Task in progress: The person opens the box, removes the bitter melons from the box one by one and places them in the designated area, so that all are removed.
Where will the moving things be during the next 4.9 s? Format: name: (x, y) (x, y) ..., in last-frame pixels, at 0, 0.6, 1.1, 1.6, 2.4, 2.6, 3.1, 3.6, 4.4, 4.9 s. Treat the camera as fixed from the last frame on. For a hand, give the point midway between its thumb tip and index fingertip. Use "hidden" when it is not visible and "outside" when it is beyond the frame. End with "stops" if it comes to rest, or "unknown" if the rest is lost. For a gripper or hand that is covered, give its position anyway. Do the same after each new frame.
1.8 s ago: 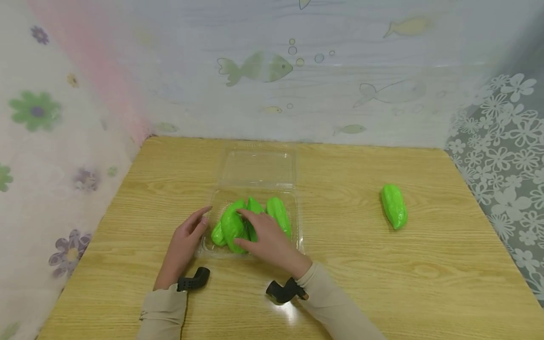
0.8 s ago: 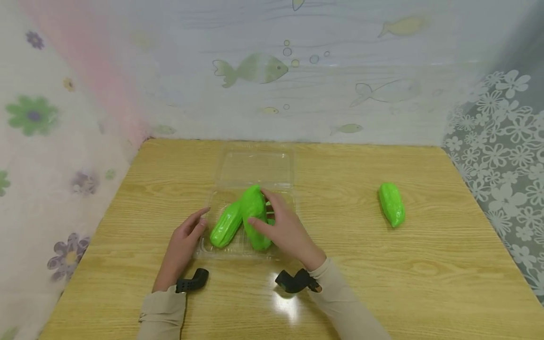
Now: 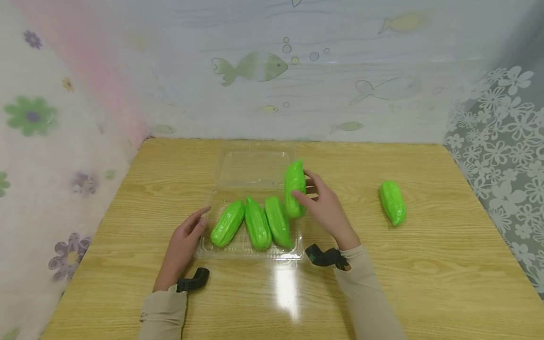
green toy bitter melon: (295, 189) (321, 185) (344, 184) (365, 188) (373, 193) (373, 195) (374, 198) (378, 203) stops
right hand: (295, 180) (323, 176) (346, 175) (367, 177) (373, 185) (372, 187) (372, 184) (376, 177) (339, 171) (305, 182)

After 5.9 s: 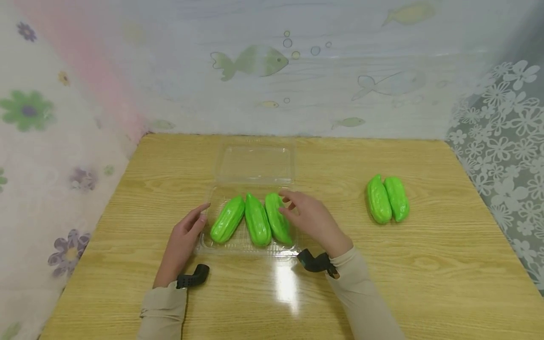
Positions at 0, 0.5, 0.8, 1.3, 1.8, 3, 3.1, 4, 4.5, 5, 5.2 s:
green toy bitter melon: (278, 219) (278, 219) (272, 214) (265, 218) (266, 222) (291, 199) (296, 195) (325, 185) (343, 185) (355, 186) (357, 186)
right hand: (276, 201) (266, 209) (261, 214) (257, 214) (256, 224) (290, 193) (294, 190) (325, 177) (344, 175) (357, 175) (357, 175)

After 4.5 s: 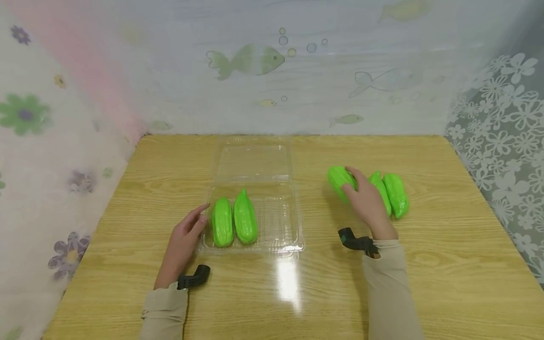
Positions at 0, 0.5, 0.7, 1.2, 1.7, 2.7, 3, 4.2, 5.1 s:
green toy bitter melon: (343, 184) (355, 185) (356, 185) (349, 188) (351, 191) (355, 195) stops
right hand: (343, 174) (356, 174) (357, 174) (349, 179) (350, 180) (347, 170) (333, 170) (270, 195) (240, 219)

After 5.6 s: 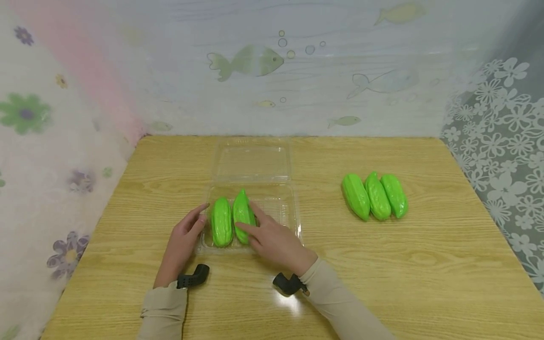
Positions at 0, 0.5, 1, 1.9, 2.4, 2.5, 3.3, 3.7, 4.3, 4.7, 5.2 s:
green toy bitter melon: (244, 217) (245, 217) (246, 216) (259, 208) (268, 201) (270, 198) (298, 187) (318, 183) (340, 184) (338, 191) (336, 201)
right hand: (240, 228) (244, 232) (249, 225) (262, 208) (271, 202) (273, 200) (299, 187) (318, 182) (342, 180) (339, 188) (337, 196)

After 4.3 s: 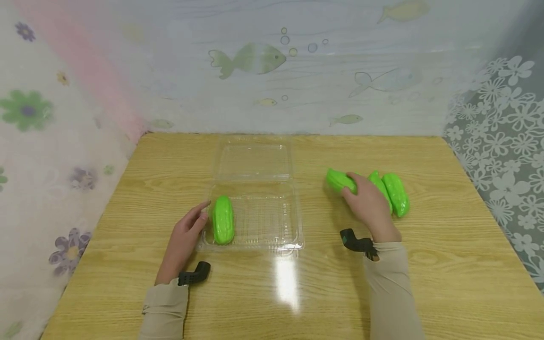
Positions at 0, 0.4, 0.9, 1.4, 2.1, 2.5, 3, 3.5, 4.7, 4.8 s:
green toy bitter melon: (342, 183) (339, 190) (338, 200) (339, 200) (345, 205) stops
left hand: (205, 208) (206, 208) (206, 208) (205, 208) (205, 208) (202, 212) (201, 212) (199, 214) (198, 219) (198, 219)
right hand: (343, 179) (340, 186) (338, 195) (342, 187) (334, 180) (314, 183) (283, 197) (264, 208) (224, 228) (222, 228)

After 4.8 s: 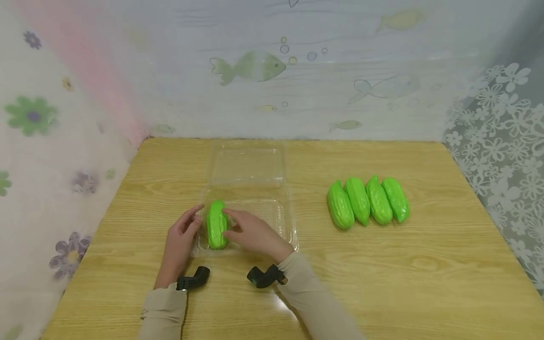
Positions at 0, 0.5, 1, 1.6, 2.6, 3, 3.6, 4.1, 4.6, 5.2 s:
green toy bitter melon: (218, 225) (218, 223) (217, 219) (216, 224) (224, 216) (231, 214) (237, 211) (241, 210) (256, 202) (272, 195)
right hand: (220, 220) (213, 227) (208, 230) (204, 236) (223, 227) (233, 220) (241, 197) (249, 195) (262, 190) (276, 184)

